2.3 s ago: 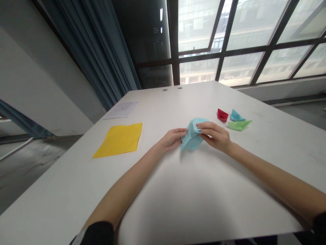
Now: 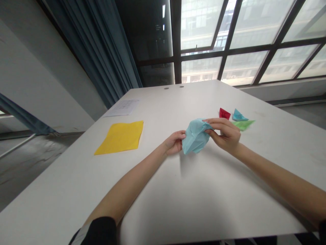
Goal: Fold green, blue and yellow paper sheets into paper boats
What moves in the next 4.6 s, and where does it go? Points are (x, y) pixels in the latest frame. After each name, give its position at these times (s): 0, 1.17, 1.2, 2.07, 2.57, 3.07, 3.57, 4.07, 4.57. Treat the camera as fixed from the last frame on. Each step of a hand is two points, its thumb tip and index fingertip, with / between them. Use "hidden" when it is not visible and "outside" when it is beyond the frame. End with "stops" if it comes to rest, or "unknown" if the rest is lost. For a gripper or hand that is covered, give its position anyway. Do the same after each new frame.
light blue paper sheet: (196, 136) (197, 131) (197, 131) (193, 133) (189, 131) (192, 141) (195, 133) (195, 128) (194, 132)
left hand: (186, 137)/(188, 135) (198, 136)/(196, 133) (198, 136)/(196, 133) (187, 126)/(187, 124) (180, 123)/(178, 125) (188, 137)/(185, 138) (182, 133)/(185, 130) (190, 136)/(191, 135) (190, 133)/(190, 134)
right hand: (207, 130)/(206, 129) (203, 132)/(199, 130) (203, 132)/(199, 130) (196, 136)/(197, 129) (196, 131)/(192, 128) (199, 134)/(196, 127) (200, 129)/(200, 127) (200, 128)/(204, 116) (203, 127)/(202, 124)

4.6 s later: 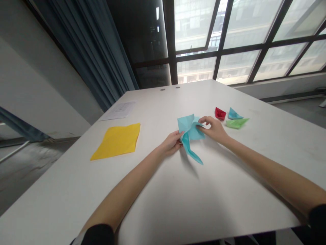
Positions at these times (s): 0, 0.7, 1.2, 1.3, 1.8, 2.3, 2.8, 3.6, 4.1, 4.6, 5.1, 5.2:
light blue paper sheet: (190, 132) (188, 136) (187, 133) (186, 132) (186, 131) (190, 132) (194, 127) (185, 126) (186, 126) (186, 126) (181, 123) (181, 122)
left hand: (186, 134)/(186, 134) (185, 133)/(185, 136) (180, 132)/(183, 132) (179, 132)/(183, 131) (179, 132)/(182, 129) (186, 137)/(188, 134) (189, 132)/(191, 134) (178, 131)/(183, 131) (179, 132)/(183, 132) (178, 131)/(181, 133) (178, 128)/(175, 129) (178, 128)/(174, 129)
right hand: (198, 127)/(198, 124) (195, 137)/(192, 135) (194, 141)/(192, 139) (195, 141)/(192, 140) (192, 147)/(194, 143) (191, 142)/(192, 141) (194, 128)/(191, 129) (191, 136)/(191, 136) (190, 135)/(189, 136) (191, 135)/(193, 138) (193, 131)/(195, 126) (193, 131)/(197, 125)

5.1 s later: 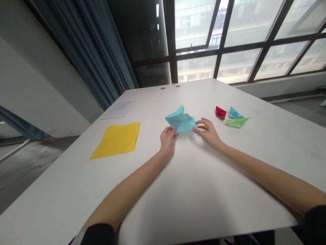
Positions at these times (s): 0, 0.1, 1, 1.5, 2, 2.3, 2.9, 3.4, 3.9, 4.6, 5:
light blue paper sheet: (181, 122) (180, 121) (183, 127) (189, 130) (184, 128) (187, 129) (187, 129) (191, 138) (190, 138) (192, 138) (192, 139)
left hand: (177, 127)/(175, 128) (177, 127)/(174, 128) (189, 134)/(185, 128) (190, 140)/(185, 139) (177, 126)/(179, 127) (182, 129)/(181, 129) (186, 133)/(188, 130) (189, 135)/(190, 130) (188, 133)/(188, 132) stops
right hand: (193, 130)/(195, 125) (193, 131)/(196, 124) (192, 133)/(190, 133) (193, 131)/(199, 120) (192, 133)/(195, 123) (194, 129)/(195, 125) (193, 134)/(194, 129) stops

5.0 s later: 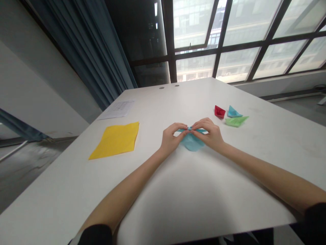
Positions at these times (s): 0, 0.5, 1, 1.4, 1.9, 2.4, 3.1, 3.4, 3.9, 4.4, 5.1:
light blue paper sheet: (192, 139) (191, 140) (192, 142) (187, 140) (185, 135) (188, 130) (185, 141) stops
left hand: (188, 131)/(187, 130) (188, 130)/(188, 131) (187, 130)/(185, 124) (184, 134)/(184, 130) (178, 135)/(179, 131) (180, 126)/(182, 130) (178, 138)/(179, 133) (187, 142)/(183, 138) (190, 147)/(186, 133) (191, 153)/(185, 132) (191, 154)/(183, 131)
right hand: (192, 132)/(193, 131) (192, 131)/(191, 130) (191, 130)/(191, 126) (191, 134)/(190, 131) (196, 134)/(187, 131) (193, 130)/(192, 127) (191, 138)/(188, 135) (190, 141)/(187, 141) (193, 136)/(191, 134) (191, 141)/(187, 141) (198, 134)/(195, 134)

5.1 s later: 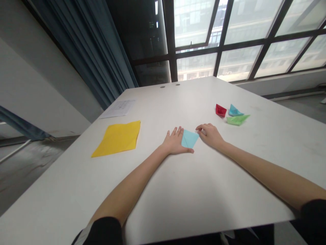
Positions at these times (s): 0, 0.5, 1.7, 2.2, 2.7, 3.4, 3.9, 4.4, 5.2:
light blue paper sheet: (188, 139) (187, 134) (191, 132) (181, 129) (187, 132) stops
left hand: (192, 151)/(184, 128) (191, 144)/(186, 131) (195, 149)/(187, 137) (196, 148)/(187, 136) (183, 135)/(180, 136) (177, 135)/(175, 130) (180, 134)/(177, 134) (182, 136)/(182, 135) (187, 138)/(179, 135)
right hand: (199, 132)/(196, 131) (196, 136)/(192, 136) (195, 131)/(189, 124) (197, 127)/(194, 120) (195, 132)/(193, 127) (196, 133)/(193, 128) (196, 134)/(192, 130) (193, 136)/(190, 134) (190, 138)/(190, 134)

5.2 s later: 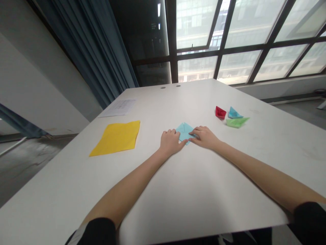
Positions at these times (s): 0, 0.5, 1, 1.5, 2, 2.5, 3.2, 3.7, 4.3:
light blue paper sheet: (185, 133) (185, 133) (186, 134) (187, 134) (186, 134) (185, 133) (186, 135) (184, 128) (190, 120)
left hand: (186, 139)/(179, 136) (178, 135)/(175, 131) (176, 137)/(180, 135) (187, 141)/(185, 134) (192, 145)/(186, 134) (187, 139)/(184, 134) (178, 136)/(178, 132) (177, 131)/(176, 123) (174, 130)/(175, 125)
right hand: (190, 139)/(189, 135) (190, 140)/(190, 135) (191, 139)/(190, 135) (192, 137)/(189, 134) (193, 135)/(192, 135) (195, 133)/(196, 131) (196, 133)/(196, 131) (196, 129)/(197, 120) (193, 129)/(196, 123)

